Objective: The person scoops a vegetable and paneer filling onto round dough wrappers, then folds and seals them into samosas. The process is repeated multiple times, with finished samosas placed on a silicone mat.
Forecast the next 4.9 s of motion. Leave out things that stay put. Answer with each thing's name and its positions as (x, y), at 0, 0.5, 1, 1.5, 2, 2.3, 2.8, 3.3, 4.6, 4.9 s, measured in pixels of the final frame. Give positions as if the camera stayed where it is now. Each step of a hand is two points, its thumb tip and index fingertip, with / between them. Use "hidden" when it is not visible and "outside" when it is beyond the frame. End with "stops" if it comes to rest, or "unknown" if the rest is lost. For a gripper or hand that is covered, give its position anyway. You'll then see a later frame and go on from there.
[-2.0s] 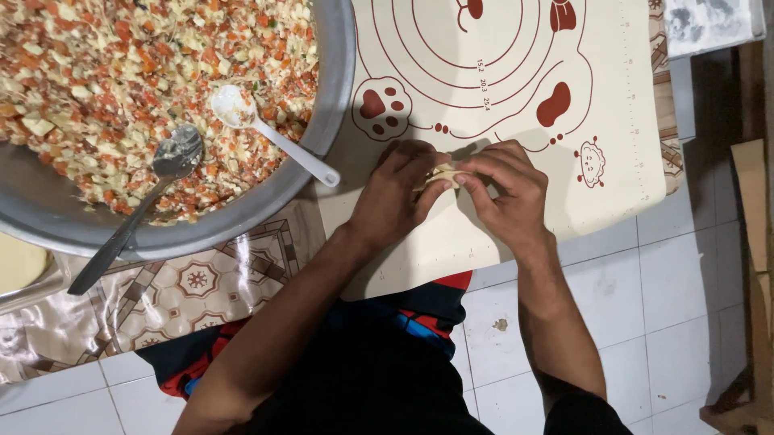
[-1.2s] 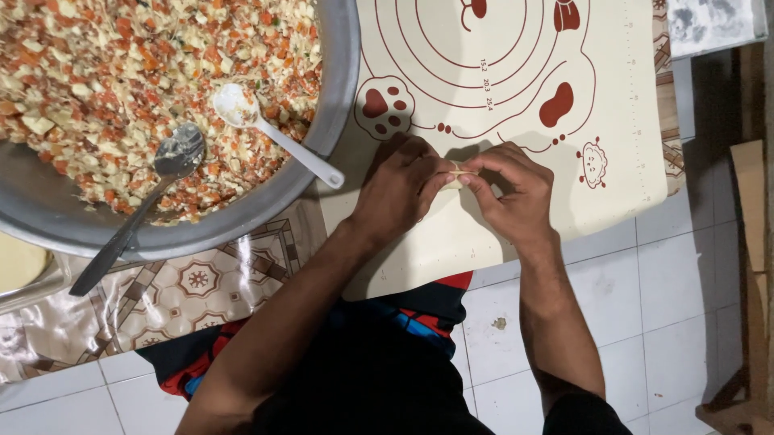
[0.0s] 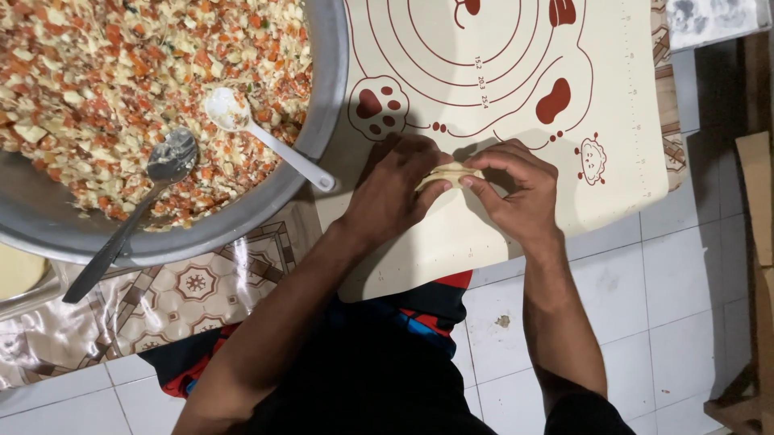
folded filled dough wrapper: (450, 176) (452, 177) (465, 149) outside outside outside outside outside stops
left hand: (452, 184)/(454, 158) (436, 196)/(440, 161) (455, 167)/(463, 124) (419, 115)/(389, 72) (419, 106)/(401, 71) (422, 111)/(409, 80) (419, 111)/(408, 80) (471, 259)/(480, 250) outside outside
right hand: (460, 175)/(471, 165) (447, 191)/(454, 154) (460, 163)/(475, 129) outside outside outside outside outside outside outside

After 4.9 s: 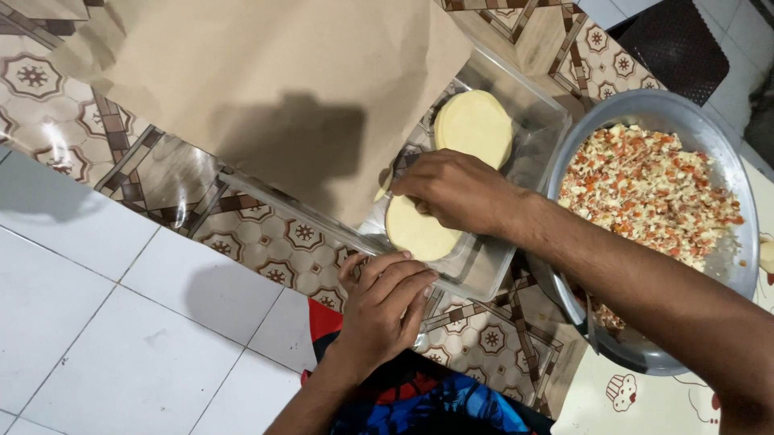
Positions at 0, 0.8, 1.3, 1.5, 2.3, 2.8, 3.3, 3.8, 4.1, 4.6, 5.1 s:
round dough wrapper: (422, 226) (419, 227) (421, 223) (422, 219) outside outside (673, 419) (673, 408) (679, 406) (686, 406) (685, 406)
left hand: (424, 286)/(434, 278) (426, 284)/(433, 276) (434, 289)/(438, 274) (438, 289)/(439, 273) outside outside (655, 411)/(682, 385) (645, 398)/(672, 377) (649, 403)/(675, 373) (666, 417)/(676, 375) (639, 417)/(657, 384)
right hand: (416, 203)/(389, 194) (424, 219)/(402, 197) (420, 220)/(420, 215) (451, 230)/(446, 229) outside/(684, 431) outside (659, 420)/(656, 390) (658, 413)/(664, 381) (667, 415)/(676, 389) (670, 416)/(682, 392) (673, 418)/(691, 400)

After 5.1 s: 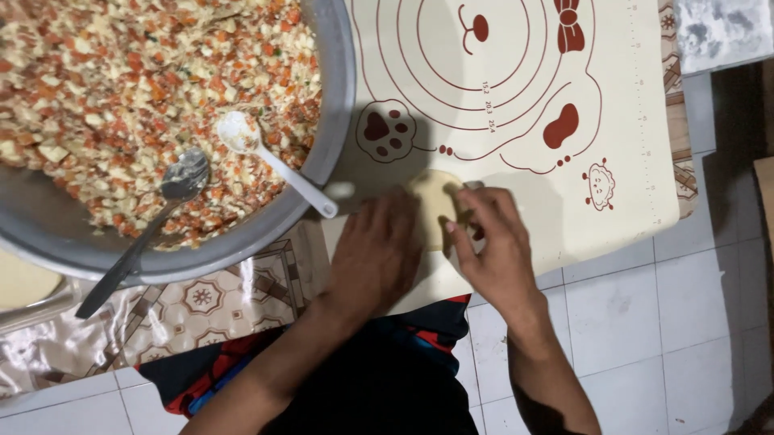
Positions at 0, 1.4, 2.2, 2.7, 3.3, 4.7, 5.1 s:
metal spoon: (150, 230) (151, 215) (16, 176) (32, 171) (11, 183) (397, 222) (389, 216)
white plastic spoon: (276, 163) (280, 109) outside outside (180, 43) (496, 218) (491, 215)
left hand: (419, 248)/(416, 200) (106, 233)/(96, 249) outside (20, 222)/(11, 223) outside (375, 244)/(368, 246) (366, 241)/(358, 252)
right hand: (454, 221)/(457, 190) (316, 147)/(289, 108) outside outside (178, 41)/(157, 40) (511, 221)/(500, 218) (507, 220)/(491, 214)

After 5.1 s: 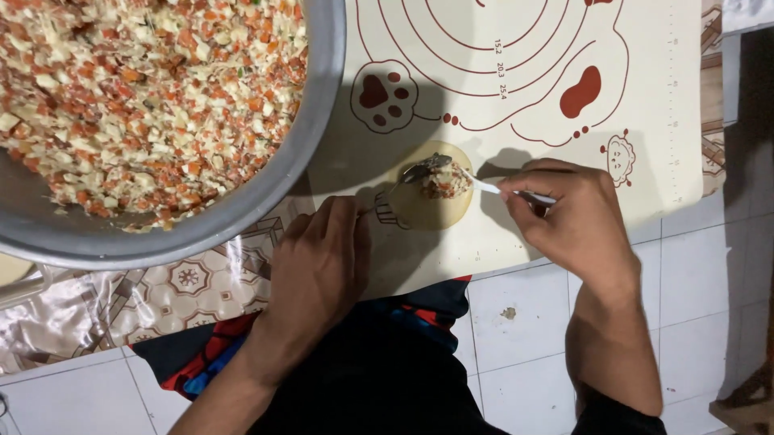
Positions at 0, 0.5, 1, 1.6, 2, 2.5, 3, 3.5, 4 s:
white plastic spoon: (498, 190) (490, 197) (484, 201) (491, 214) (502, 223) (512, 213) (467, 220) (471, 221) (491, 237)
left hand: (362, 218)/(353, 230) (353, 222)/(357, 228) (350, 225)/(356, 237) (349, 227)/(351, 236) (350, 225)/(351, 236) stops
right hand: (517, 195)/(500, 189) (511, 202)/(493, 204) (502, 209)/(488, 202) (503, 226)/(498, 215) (514, 242)/(512, 229) (523, 234)/(523, 219) (491, 246)/(482, 227) (495, 248)/(488, 233) (525, 264)/(510, 248)

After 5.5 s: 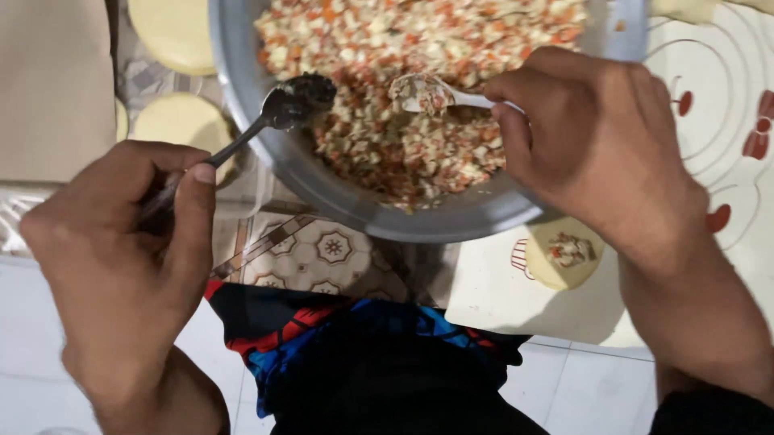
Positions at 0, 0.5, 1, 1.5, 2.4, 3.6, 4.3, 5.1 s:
metal spoon: (239, 143) (232, 143) (251, 163) (324, 193) (366, 189) (365, 185) (360, 189) (411, 222)
white plastic spoon: (474, 100) (386, 109) (412, 140) (461, 150) (516, 151) (558, 168) (547, 159) (623, 236)
left hand: (198, 159)/(201, 181) (187, 145)/(193, 155) (206, 174)/(212, 178) (288, 204)/(289, 208) (322, 198)/(332, 198) (324, 204)/(324, 211) (325, 205)/(327, 215) (366, 238)/(367, 243)
right hand: (510, 108)/(494, 93) (435, 90)/(407, 121) (485, 127)/(426, 132) (526, 132)/(484, 152) (538, 154)/(525, 142) (564, 172)/(565, 162) (560, 158)/(557, 163) (643, 249)/(642, 236)

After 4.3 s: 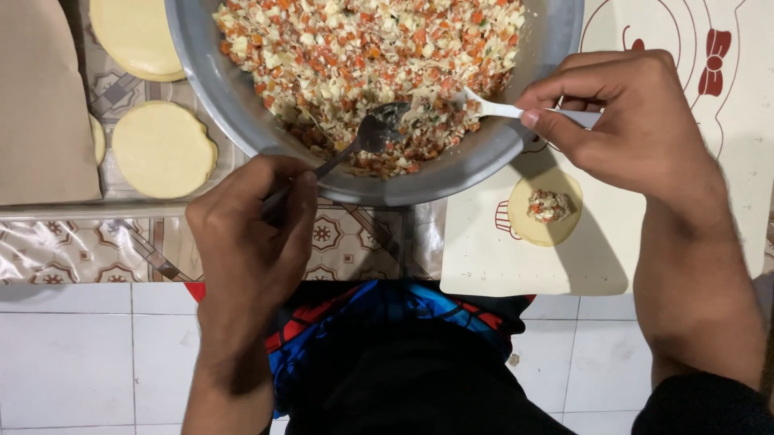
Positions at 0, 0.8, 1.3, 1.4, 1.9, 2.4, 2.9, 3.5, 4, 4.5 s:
metal spoon: (337, 158) (390, 182) (538, 209) (541, 203) (556, 206) (545, 210) (545, 213) (552, 212) (544, 214) (540, 209)
white plastic spoon: (512, 111) (596, 176) (613, 242) (612, 240) (608, 236) (611, 237) (605, 235) (604, 238) (605, 241) (615, 239)
left hand: (307, 177)/(309, 187) (350, 202)/(352, 208) (503, 219)/(504, 219) (509, 215)/(507, 210) (532, 214)/(531, 217) (524, 214)/(518, 220) (521, 220)/(521, 219) (528, 217)/(523, 226) (520, 221)/(518, 223) (513, 218)/(510, 222)
right hand: (523, 107)/(521, 112) (616, 185)/(613, 173) (631, 254)/(623, 248) (629, 252)/(621, 247) (627, 249)/(617, 242) (630, 248)/(619, 244) (626, 249)/(618, 243) (624, 255)/(616, 247) (617, 256)/(616, 246) (625, 256)/(627, 246)

